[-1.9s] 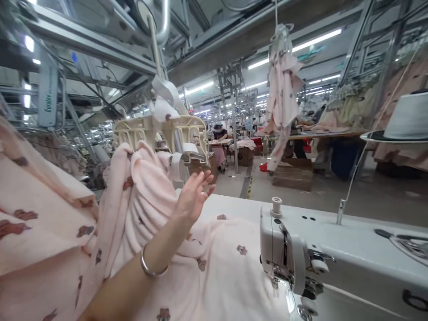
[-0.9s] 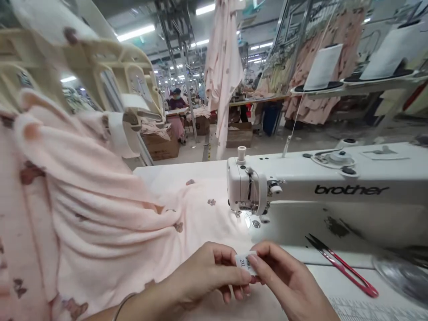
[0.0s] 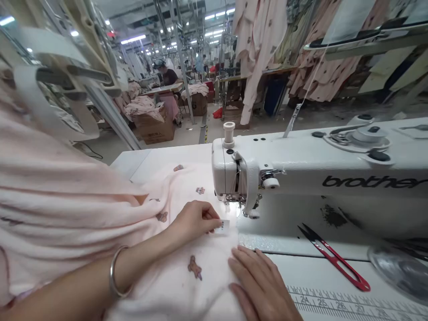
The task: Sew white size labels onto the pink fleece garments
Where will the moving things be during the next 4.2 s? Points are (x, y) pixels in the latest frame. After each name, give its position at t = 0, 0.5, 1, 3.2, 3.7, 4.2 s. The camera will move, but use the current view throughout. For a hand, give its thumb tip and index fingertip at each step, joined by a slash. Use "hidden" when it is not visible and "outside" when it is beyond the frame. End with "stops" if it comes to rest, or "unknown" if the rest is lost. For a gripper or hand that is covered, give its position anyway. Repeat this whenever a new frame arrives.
pink fleece garment with bear print: (140, 232) (152, 216) (152, 217) (144, 214) (148, 214) (149, 215)
small white size label: (223, 226) (228, 226) (227, 225) (227, 211) (224, 209) (223, 209)
left hand: (223, 222)/(217, 224) (229, 221)/(224, 224) (227, 222)/(224, 223) (211, 237)/(224, 222) (211, 233)/(225, 217) (212, 230)/(225, 216)
right hand: (239, 278)/(232, 259) (237, 254)/(235, 231) (238, 253)/(234, 231) (256, 230)/(235, 212) (248, 233)/(230, 216) (249, 235)/(231, 216)

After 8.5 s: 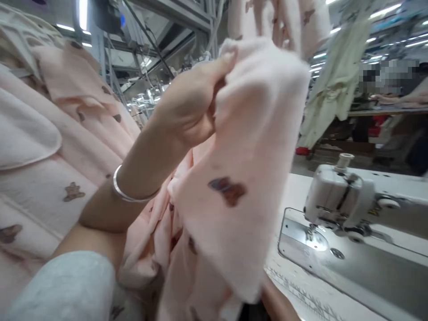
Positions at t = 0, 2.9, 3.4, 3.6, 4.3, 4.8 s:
pink fleece garment with bear print: hidden (216, 189) (230, 189) (230, 189) (230, 189) (232, 199)
small white size label: hidden (228, 131) (233, 133) (252, 146) (319, 263) (300, 240)

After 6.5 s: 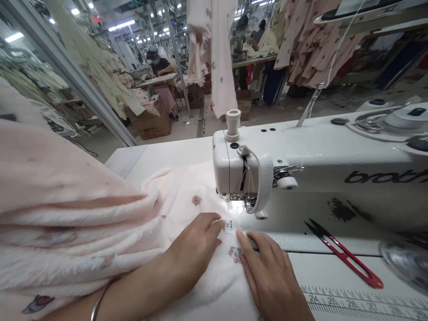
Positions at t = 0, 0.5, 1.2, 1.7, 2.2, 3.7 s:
pink fleece garment with bear print: (137, 236) (140, 234) (143, 232) (143, 226) (143, 224) (144, 217)
small white size label: (230, 226) (233, 224) (235, 225) (233, 219) (231, 216) (228, 207)
left hand: (217, 236)/(226, 222) (223, 257)/(235, 233) (224, 256)/(236, 234) (223, 256)/(235, 234) (220, 248)/(232, 227) (218, 223)/(227, 210)
right hand: (247, 255)/(240, 233) (248, 255)/(240, 233) (257, 246)/(243, 228) unknown

